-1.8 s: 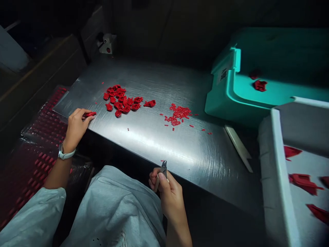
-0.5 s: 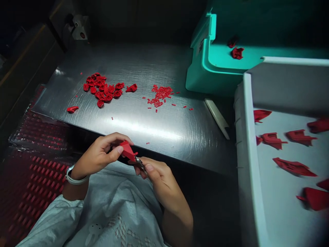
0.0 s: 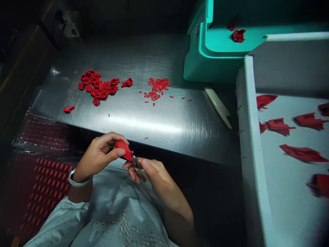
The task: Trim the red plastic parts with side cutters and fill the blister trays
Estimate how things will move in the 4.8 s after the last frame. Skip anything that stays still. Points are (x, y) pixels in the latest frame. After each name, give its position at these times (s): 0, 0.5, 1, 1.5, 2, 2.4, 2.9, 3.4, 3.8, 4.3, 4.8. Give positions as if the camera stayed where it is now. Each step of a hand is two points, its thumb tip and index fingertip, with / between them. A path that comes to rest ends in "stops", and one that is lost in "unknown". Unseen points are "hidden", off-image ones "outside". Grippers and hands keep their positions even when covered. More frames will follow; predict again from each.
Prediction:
side cutters: (136, 163) (131, 161) (132, 160) (136, 158) (137, 164) (144, 158) (144, 161) (143, 159) stops
red plastic part: (124, 150) (120, 148) (123, 147) (127, 150) (121, 153) (130, 159) (130, 160) (130, 159) stops
left hand: (130, 150)/(127, 147) (125, 148)/(125, 143) (126, 149)/(126, 132) (128, 152)/(128, 144) (123, 157)/(123, 145) (128, 154)/(134, 153) (130, 156)/(133, 156) (129, 156)/(132, 156) (129, 154)/(131, 156) stops
right hand: (139, 155)/(124, 174) (136, 156)/(130, 182) (136, 154)/(129, 178) (138, 156)/(127, 166) (142, 162)/(127, 174) (142, 162)/(142, 147) (141, 163)/(142, 149) (141, 160)/(143, 149) (141, 160)/(141, 153) stops

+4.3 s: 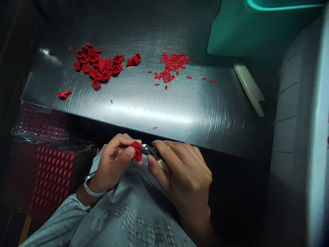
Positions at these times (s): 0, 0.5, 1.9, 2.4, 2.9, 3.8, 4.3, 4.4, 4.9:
side cutters: (150, 150) (150, 150) (149, 139) (144, 138) (145, 141) (142, 158) (142, 160) stops
red plastic part: (137, 151) (137, 151) (48, 97) stops
red plastic part: (96, 84) (96, 84) (96, 84) (96, 84) (113, 120) (126, 148) (125, 148) stops
left hand: (136, 146)/(139, 148) (137, 146)/(139, 147) (52, 98)/(48, 93) (89, 92)/(86, 82) (117, 125)/(122, 113) (131, 144)/(128, 146) (131, 145)/(126, 148) (130, 145)/(125, 147) (134, 147)/(125, 150)
right hand: (148, 152)/(148, 145) (149, 151)/(149, 144) (146, 141)/(142, 152) (141, 141)/(138, 151) (142, 144)/(137, 141) (145, 150)/(134, 172) (149, 152)/(129, 176) (149, 153)/(127, 176) (149, 157)/(137, 181)

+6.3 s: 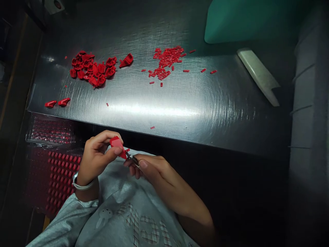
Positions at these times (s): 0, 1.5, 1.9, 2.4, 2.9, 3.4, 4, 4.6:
side cutters: (134, 160) (135, 145) (134, 139) (137, 139) (131, 130) (132, 139) (129, 140) (128, 141)
red plastic part: (119, 148) (115, 144) (112, 144) (108, 152) (111, 154) (112, 153) (111, 151) (113, 155)
left hand: (125, 146)/(122, 145) (118, 141)/(117, 142) (118, 148)/(114, 142) (110, 154)/(111, 143) (116, 159)/(115, 147) (116, 160)/(116, 147) (117, 154)/(117, 147) (117, 159)/(119, 150)
right hand: (136, 155)/(133, 179) (114, 157)/(128, 159) (112, 148)/(118, 148) (109, 155)/(117, 152) (119, 135)/(120, 149) (109, 155)/(118, 152) (106, 157)/(119, 156) (111, 150)/(120, 157)

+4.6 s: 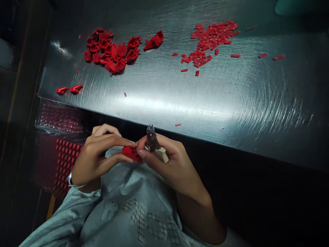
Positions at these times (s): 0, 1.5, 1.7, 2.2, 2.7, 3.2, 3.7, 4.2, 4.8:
side cutters: (152, 139) (163, 141) (160, 142) (153, 137) (141, 135) (143, 134) (149, 136) (163, 147) (169, 164)
red plastic part: (132, 153) (133, 158) (129, 156) (127, 152) (62, 83) (63, 82) stops
red plastic part: (119, 66) (119, 66) (119, 66) (119, 66) (119, 66) (119, 66) (109, 78) (144, 143) (146, 175)
left hand: (136, 159)/(138, 148) (136, 166)/(132, 151) (138, 167)/(132, 152) (135, 160)/(131, 147) (70, 83)/(64, 83) (78, 69)/(80, 65) (112, 82)/(113, 78) (149, 151)/(143, 135) (152, 184)/(149, 157)
right hand: (131, 148)/(139, 156) (137, 160)/(140, 155) (138, 161)/(136, 155) (132, 150)/(133, 151) (129, 144)/(129, 146) (133, 142)/(132, 146) (139, 142)/(135, 147) (162, 158)/(152, 139) (160, 168)/(163, 145)

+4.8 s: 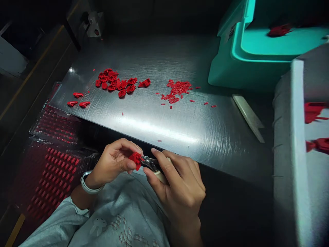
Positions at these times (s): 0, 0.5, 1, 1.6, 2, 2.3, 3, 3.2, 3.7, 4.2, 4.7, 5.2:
side cutters: (151, 163) (148, 162) (144, 155) (151, 149) (147, 148) (144, 149) (152, 153) (165, 164) (161, 172) (161, 177) (152, 185) (137, 200)
red plastic part: (135, 161) (132, 160) (131, 152) (81, 110) (77, 107) stops
red plastic part: (112, 88) (112, 88) (112, 88) (112, 88) (112, 88) (114, 95) (125, 119) (138, 142) (143, 155) (145, 158) (139, 168) (124, 185)
left hand: (138, 167)/(138, 155) (138, 166)/(137, 158) (134, 146)/(130, 149) (84, 111)/(84, 112) (79, 108)/(79, 107) (106, 94)/(110, 87) (122, 118)/(126, 109) (131, 147)/(145, 143) (145, 164)/(151, 157) (151, 168)/(152, 159) (145, 176)/(146, 167) (130, 198)/(131, 184)
right hand: (145, 165)/(148, 151) (144, 164)/(147, 152) (141, 155)/(139, 155) (144, 149)/(141, 160) (140, 148)/(138, 156) (137, 150)/(135, 159) (146, 155)/(143, 149) (158, 169)/(152, 153) (153, 178)/(146, 158) (157, 184)/(143, 165) (152, 193)/(135, 179) (134, 202)/(125, 206)

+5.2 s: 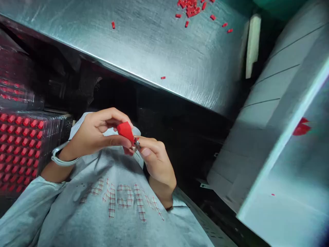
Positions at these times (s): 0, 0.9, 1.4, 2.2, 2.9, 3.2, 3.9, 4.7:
side cutters: (138, 145) (128, 137) (101, 149) (117, 130) (130, 121) (131, 121) (134, 116) (136, 112)
red plastic part: (126, 132) (116, 127) (93, 138) (106, 118) (122, 107) (124, 110) (125, 107) (130, 104)
left hand: (138, 145)/(129, 131) (122, 131)/(124, 120) (95, 142)/(101, 128) (108, 121)/(111, 108) (123, 111)/(126, 97) (126, 117)/(128, 103) (122, 113)/(126, 114) (133, 124)/(127, 98)
right hand: (140, 148)/(120, 154) (131, 131)/(118, 151) (99, 143)/(97, 160) (119, 124)/(112, 141) (132, 122)/(119, 119) (134, 124)/(125, 116) (136, 118)/(125, 114) (137, 115)/(129, 112)

